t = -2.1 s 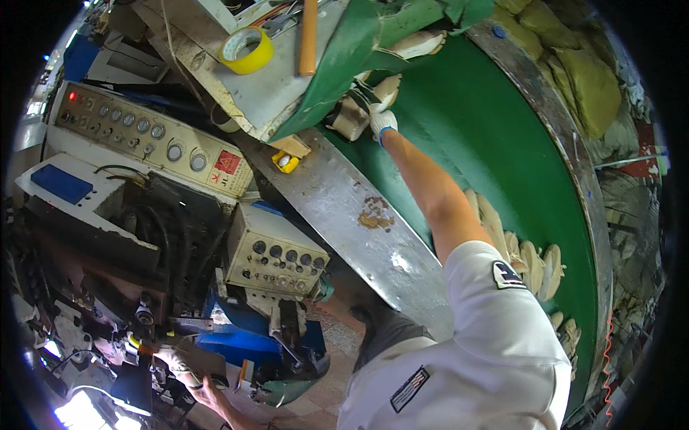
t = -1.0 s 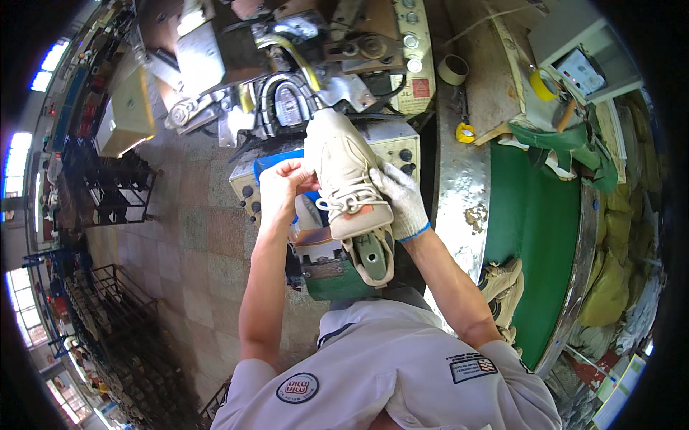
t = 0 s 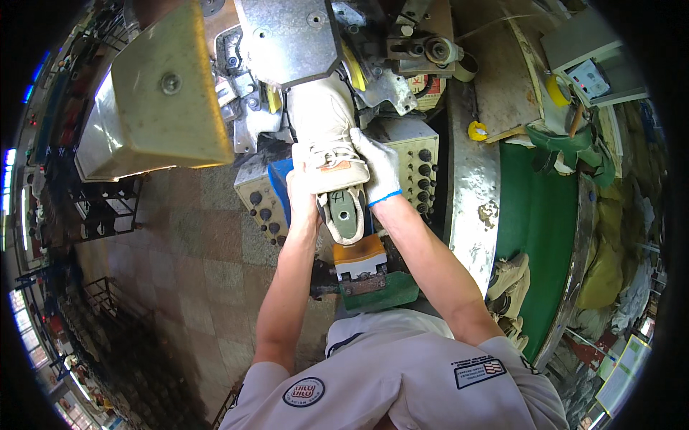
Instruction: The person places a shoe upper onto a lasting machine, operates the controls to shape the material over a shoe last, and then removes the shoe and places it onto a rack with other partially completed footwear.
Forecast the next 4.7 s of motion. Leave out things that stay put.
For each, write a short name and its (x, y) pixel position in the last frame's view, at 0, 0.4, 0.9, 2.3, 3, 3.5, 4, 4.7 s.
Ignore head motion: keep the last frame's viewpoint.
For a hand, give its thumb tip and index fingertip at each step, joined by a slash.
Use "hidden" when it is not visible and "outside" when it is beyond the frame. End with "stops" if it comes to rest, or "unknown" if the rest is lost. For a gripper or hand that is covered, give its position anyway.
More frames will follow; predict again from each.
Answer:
beige lace-up shoe on last: (326, 220) (325, 217) (311, 265) (510, 260) stops
beige lace-up shoe on last: (328, 156) (342, 152) (342, 152) (276, 183) (386, 229) hidden hidden hidden
beige lace-up shoe on last: hidden hidden hidden (522, 147) (497, 229) (404, 222) (334, 161) (331, 156)
left hand: (305, 157)/(322, 152) (330, 217)/(310, 212) (311, 250)/(298, 236) (283, 203)/(261, 187) (365, 202)/(354, 192) (332, 176)/(329, 168) (292, 147)/(284, 134) (302, 172)/(316, 169)
right hand: (353, 132)/(347, 134) (440, 193)/(428, 186) (455, 216)/(442, 205) (510, 136)/(508, 138) (490, 222)/(474, 213) (407, 183)/(394, 177) (354, 133)/(345, 127) (374, 140)/(362, 146)

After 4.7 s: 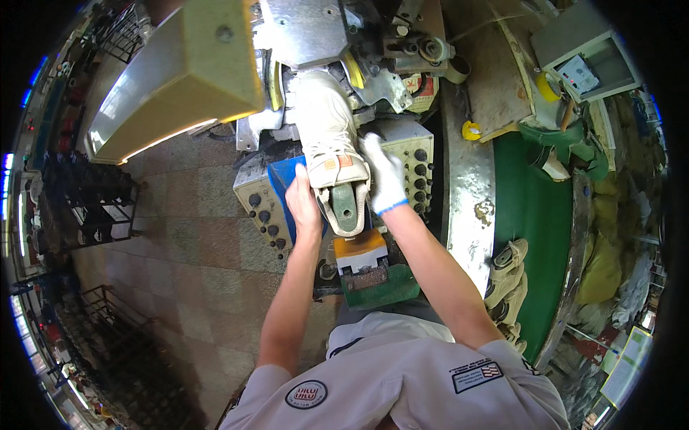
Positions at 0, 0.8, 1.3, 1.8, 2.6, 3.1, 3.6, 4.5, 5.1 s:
beige lace-up shoe on last: hidden (303, 264) (470, 250) (530, 272) (530, 281) stops
beige lace-up shoe on last: (332, 153) (336, 173) (336, 173) (315, 179) (325, 221) stops
beige lace-up shoe on last: (556, 167) (556, 167) (556, 167) (556, 167) (555, 173) (522, 212) (415, 199) (335, 152) (337, 161)
left hand: (302, 173)/(315, 170) (305, 286)/(293, 269) (303, 229)/(296, 217) (310, 177)/(279, 158) (258, 294)/(244, 293) (437, 178)/(427, 168) (353, 172)/(348, 163) (314, 160)/(327, 156) (300, 211)/(293, 206)
right hand: (372, 139)/(360, 146) (454, 214)/(438, 202) (496, 221)/(482, 216) (532, 256)/(536, 259) (545, 164)/(541, 170) (518, 213)/(501, 198) (424, 173)/(408, 161) (357, 128)/(348, 133) (436, 176)/(422, 170)

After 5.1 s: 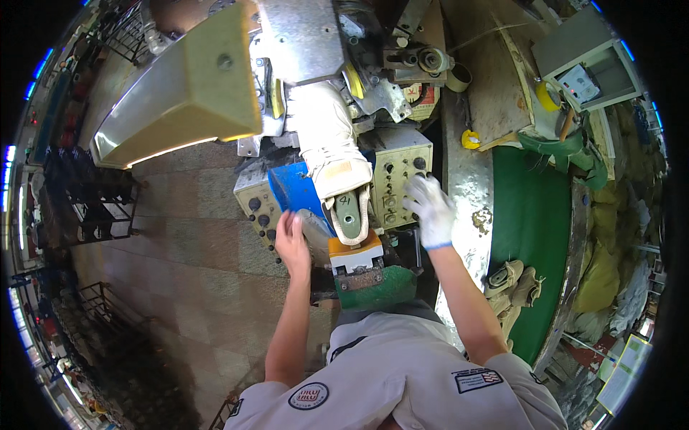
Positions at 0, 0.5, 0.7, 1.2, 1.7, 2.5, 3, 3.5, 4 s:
beige lace-up shoe on last: (313, 228) (314, 224) (314, 255) (394, 257) (515, 255) stops
beige lace-up shoe on last: (334, 161) (334, 161) (334, 161) (334, 161) (324, 169) (474, 255) (516, 264) (513, 284) (513, 284)
beige lace-up shoe on last: hidden hidden hidden hidden hidden (515, 149) (515, 149) (514, 152) (516, 179)
left hand: (298, 216)/(291, 211) (325, 233)/(306, 226) (317, 250)/(297, 238) (379, 237)/(361, 207) (334, 188)/(299, 158) (434, 263)/(443, 266) (352, 220)/(335, 209) (358, 246)/(348, 241) (362, 248)/(352, 243)
right hand: (433, 184)/(419, 178) (463, 220)/(450, 214) (459, 218)/(443, 210) (422, 220)/(394, 219) (518, 247)/(525, 251) (540, 251)/(519, 223) (539, 255)/(533, 264) (505, 154)/(503, 162) (511, 183)/(502, 172)

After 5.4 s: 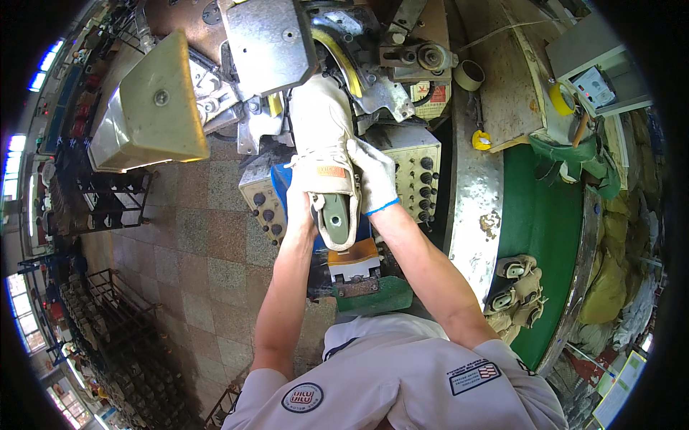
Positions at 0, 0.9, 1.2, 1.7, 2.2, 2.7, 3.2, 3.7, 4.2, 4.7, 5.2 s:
beige lace-up shoe on last: (325, 161) (323, 158) (326, 171) (290, 182) (273, 194) (257, 206) (320, 218) (320, 218) (320, 224) (319, 230) (319, 236)
beige lace-up shoe on last: (582, 178) (582, 178) (582, 178) (582, 178) (575, 180) (564, 199) (515, 229) (361, 188) (330, 163) (331, 160) (337, 177)
left hand: (304, 165)/(316, 156) (292, 170)/(307, 170) (283, 194)/(283, 180) (292, 189)/(262, 172) (326, 168)/(295, 144) (290, 207)/(255, 183) (335, 216)/(323, 196) (307, 163)/(297, 148) (302, 163)/(325, 162) (312, 162)/(326, 159) (332, 253)/(312, 249)
right hand: (351, 142)/(343, 137) (385, 154)/(370, 153) (481, 210)/(466, 205) (523, 205)/(519, 205) (554, 152)/(552, 161) (536, 213)/(527, 199) (472, 210)/(451, 193) (375, 158)/(364, 151) (355, 135)/(345, 132) (355, 133)/(347, 139) (470, 226)/(457, 218)

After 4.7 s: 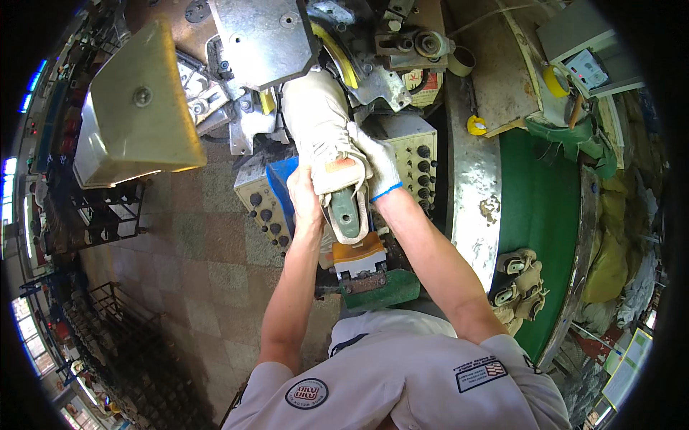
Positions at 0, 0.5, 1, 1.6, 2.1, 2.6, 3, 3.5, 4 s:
beige lace-up shoe on last: (319, 227) (319, 233) (316, 233) (442, 203) (497, 228) (527, 244) stops
beige lace-up shoe on last: (328, 156) (336, 173) (336, 173) (336, 173) (330, 163) (379, 198) (481, 271) (529, 258) hidden
left hand: (307, 159)/(322, 155) (334, 249)/(313, 247) (335, 250)/(323, 249) (337, 252)/(297, 226) (370, 193)/(322, 190) (369, 225)/(365, 199) (374, 253)/(369, 240) (360, 223)/(346, 212) (365, 231)/(352, 228)
right hand: (350, 126)/(342, 132) (472, 213)/(458, 206) (463, 205)/(449, 201) (464, 193)/(439, 196) (478, 228)/(470, 227) (505, 241)/(492, 227) (523, 247)/(508, 232) (529, 256)/(527, 261) (472, 194)/(468, 192)

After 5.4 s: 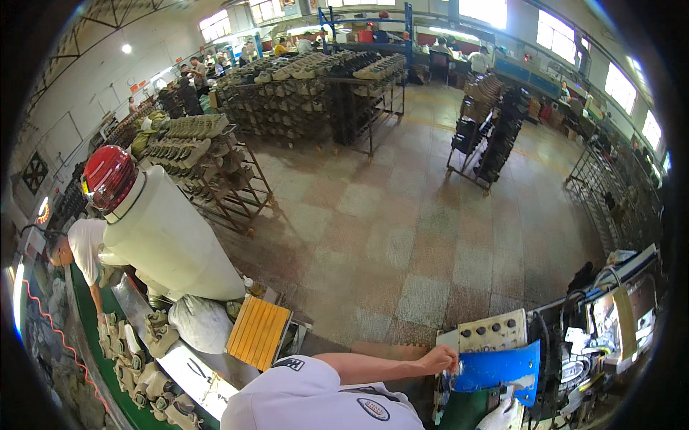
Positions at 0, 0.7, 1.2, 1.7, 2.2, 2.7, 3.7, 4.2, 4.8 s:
beige lace-up shoe on last: outside outside outside outside outside outside (557, 401) (570, 382) (568, 379)
left hand: (448, 364)/(451, 370) (404, 354)/(402, 357) (435, 348)/(431, 354) (517, 395)/(520, 388) (508, 389)/(509, 385) (506, 391)/(506, 385) (549, 373)/(552, 367) (565, 359)/(565, 350) (543, 367)/(542, 375)
right hand: (510, 394)/(510, 397) (510, 394)/(504, 399) (511, 392)/(509, 394) outside outside outside (547, 409)/(547, 402) (562, 392)/(562, 388) (557, 390)/(553, 385)

